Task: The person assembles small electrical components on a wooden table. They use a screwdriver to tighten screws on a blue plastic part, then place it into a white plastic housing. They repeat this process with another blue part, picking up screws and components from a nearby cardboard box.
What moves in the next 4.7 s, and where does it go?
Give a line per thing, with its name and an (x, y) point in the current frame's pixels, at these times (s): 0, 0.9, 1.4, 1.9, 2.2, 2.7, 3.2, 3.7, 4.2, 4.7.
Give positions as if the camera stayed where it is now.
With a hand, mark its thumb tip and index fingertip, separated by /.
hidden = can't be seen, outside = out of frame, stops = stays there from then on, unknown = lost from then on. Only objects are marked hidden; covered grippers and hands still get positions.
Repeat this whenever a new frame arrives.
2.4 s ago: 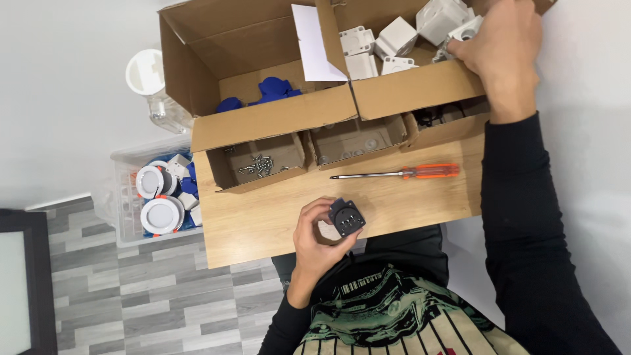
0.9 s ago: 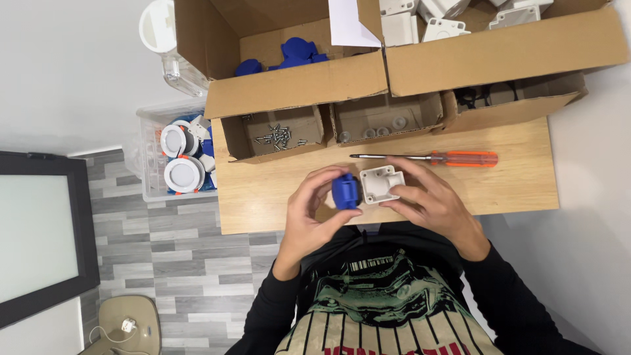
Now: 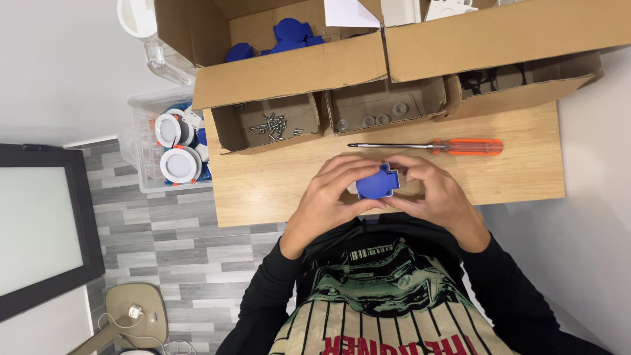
blue socket with flip lid and black back: (376, 183) (376, 182) (373, 185) (375, 187) (374, 188) (377, 188) (371, 187) (374, 188) (372, 192) (381, 207)
small translucent plastic plug: hidden hidden hidden hidden hidden (406, 161) (401, 184) (399, 182) (398, 184) hidden
left hand: (390, 207)/(383, 168) (388, 196)/(382, 170) (384, 197)/(378, 172) (384, 200)/(378, 177) (383, 200)/(375, 178) (386, 205)/(381, 174) (384, 203)/(374, 170) (385, 200)/(377, 178) (384, 203)/(377, 184) (379, 214)/(384, 210)
right hand: (380, 194)/(409, 181) (386, 201)/(401, 170) (341, 111)/(354, 112) (336, 95)/(344, 82) (335, 105)/(342, 86) (405, 167)/(396, 156) (404, 189)/(399, 178) (399, 186)/(396, 181) (400, 185)/(398, 177) (410, 176)/(404, 191)

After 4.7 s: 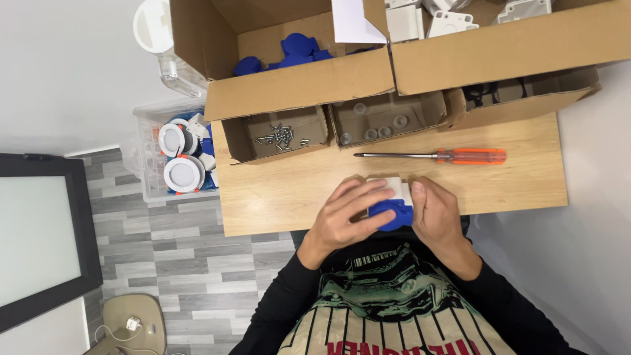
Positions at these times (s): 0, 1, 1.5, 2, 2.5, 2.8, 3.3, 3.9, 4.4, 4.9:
blue socket with flip lid and black back: (391, 214) (384, 213) (380, 191) (381, 193) stops
orange-handled screwdriver: (439, 156) (439, 156) (444, 158) (496, 161) (338, 135) (294, 137) (276, 139) (301, 126) (449, 158) (463, 195)
small metal screw: hidden hidden hidden hidden hidden hidden hidden hidden (321, 149) (336, 191)
left hand: (389, 221)/(394, 218) (383, 215)/(390, 216) (391, 206)/(380, 180) (389, 210)/(381, 182) (459, 287)/(474, 293) (466, 318)/(484, 320) (479, 299)/(489, 315) (450, 296)/(460, 298) (323, 222)/(324, 219) (345, 198)/(336, 186)
right hand: (418, 184)/(411, 199) (418, 193)/(411, 196) (455, 170)/(462, 152) (545, 183)/(525, 152) (371, 155)/(366, 126) (317, 159)/(307, 138) (294, 158)/(288, 141) (326, 149)/(317, 126) (503, 175)/(530, 150) (523, 216)/(547, 192)

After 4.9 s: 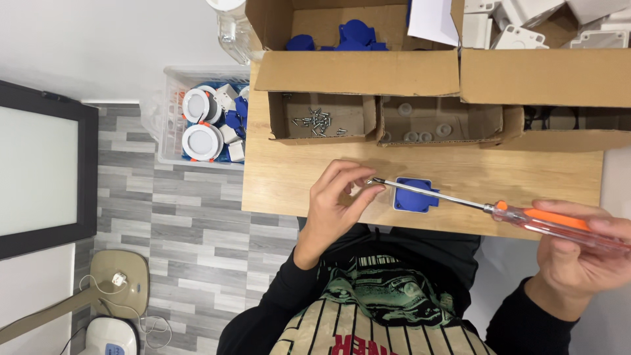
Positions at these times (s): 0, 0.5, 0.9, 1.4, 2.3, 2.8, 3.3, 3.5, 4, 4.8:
white plastic housing: (409, 195) (409, 195) (409, 195) (409, 195) (399, 211) stops
orange-handled screwdriver: (499, 210) (510, 210) (507, 210) (531, 207) (519, 214) (493, 214) (498, 210) (494, 222) (495, 218) (491, 222)
small metal screw: (371, 181) (375, 186) (373, 190) (391, 206) (437, 206) (438, 205) (444, 203) (439, 206) (444, 204) (453, 205)
left hand: (381, 189)/(375, 175) (374, 192)/(369, 186) (374, 196)/(367, 192) (389, 205)/(387, 212) (410, 219)/(430, 198) (415, 221)/(431, 197) (419, 222)/(433, 198) stops
right hand: (560, 241)/(592, 222) (581, 236)/(604, 215) (575, 233)/(598, 211) (606, 210)/outside (581, 237)/(558, 194) (551, 222)/(518, 199) (481, 242)/(556, 208) (552, 246)/(494, 189) (485, 261)/(552, 236) (489, 261)/(519, 214)

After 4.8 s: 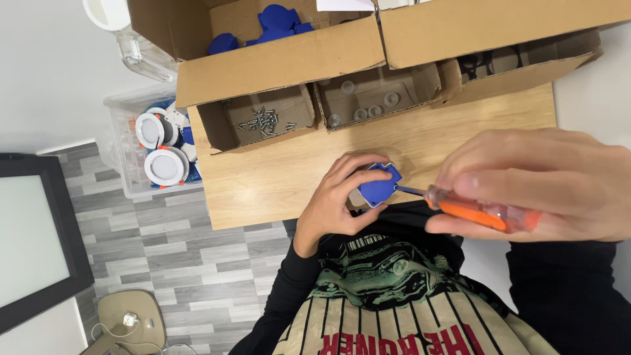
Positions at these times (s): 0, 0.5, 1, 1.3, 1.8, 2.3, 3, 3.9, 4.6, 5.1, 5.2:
white plastic housing: (364, 193) (364, 193) (364, 194) (364, 193) (364, 194) (364, 193) (363, 192) (365, 191) (366, 189) (371, 188) (372, 183)
orange-handled screwdriver: (436, 197) (435, 195) (435, 194) (434, 198) (435, 201) (436, 196) (434, 201) (427, 197) (420, 190) (480, 160) (464, 144)
left hand: (388, 203)/(391, 177) (388, 202)/(392, 177) (389, 202)/(392, 177) (388, 202)/(392, 177) (388, 202)/(392, 177) (388, 202)/(391, 177) (387, 202)/(392, 176) (393, 208)/(390, 174) (394, 214)/(385, 172) (395, 215)/(379, 174) (393, 213)/(378, 172)
right hand: (445, 235)/(455, 186) (467, 222)/(445, 210) (426, 227)/(453, 190) (407, 242)/(448, 191) (455, 232)/(430, 203) (464, 220)/(442, 209) (410, 235)/(439, 204) (431, 226)/(436, 195) (420, 221)/(441, 189) (529, 171)/(522, 130) (540, 164)/(518, 117)

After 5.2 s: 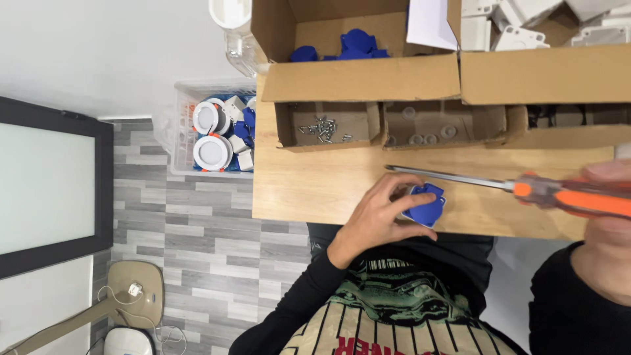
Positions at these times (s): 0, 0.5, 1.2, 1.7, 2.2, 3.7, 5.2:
orange-handled screwdriver: (525, 188) (386, 123) (393, 127) (522, 188) (550, 251) (563, 278) (507, 219)
small metal screw: hidden hidden (331, 113) (382, 152) (392, 214) (470, 278) (449, 258)
left hand: (435, 241)/(431, 198) (441, 222)/(432, 185) (438, 222)/(430, 185) (388, 201)/(384, 178) (396, 219)/(395, 204) (436, 237)/(447, 209) (428, 237)/(440, 210)
right hand: (605, 222)/(586, 174) (414, 145)/(423, 131) (422, 146)/(431, 126) (596, 218)/outside outside (630, 286)/outside (462, 196)/(567, 166)

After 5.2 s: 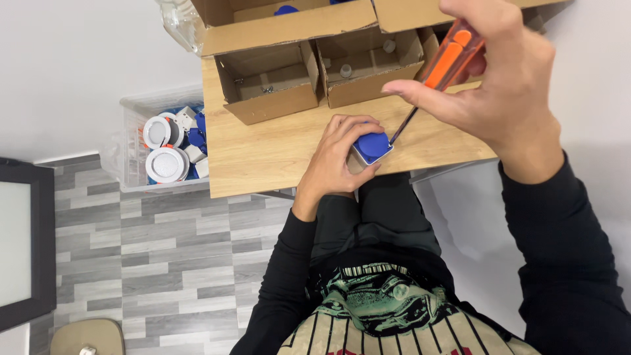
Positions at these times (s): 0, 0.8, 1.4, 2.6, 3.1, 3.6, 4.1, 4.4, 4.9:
orange-handled screwdriver: (426, 87) (427, 99) (429, 103) (428, 101) (427, 112) (423, 107) (425, 108) (421, 106) (424, 104)
right hand: (388, 84)/(451, 10) (404, 83)/(456, 19) (429, 100)/(449, 21) (386, 108)/(443, 33) (441, 119)/(437, 55) (386, 131)/(436, 40) (455, 101)/(426, 48) (412, 114)/(432, 39) (408, 118)/(423, 51)

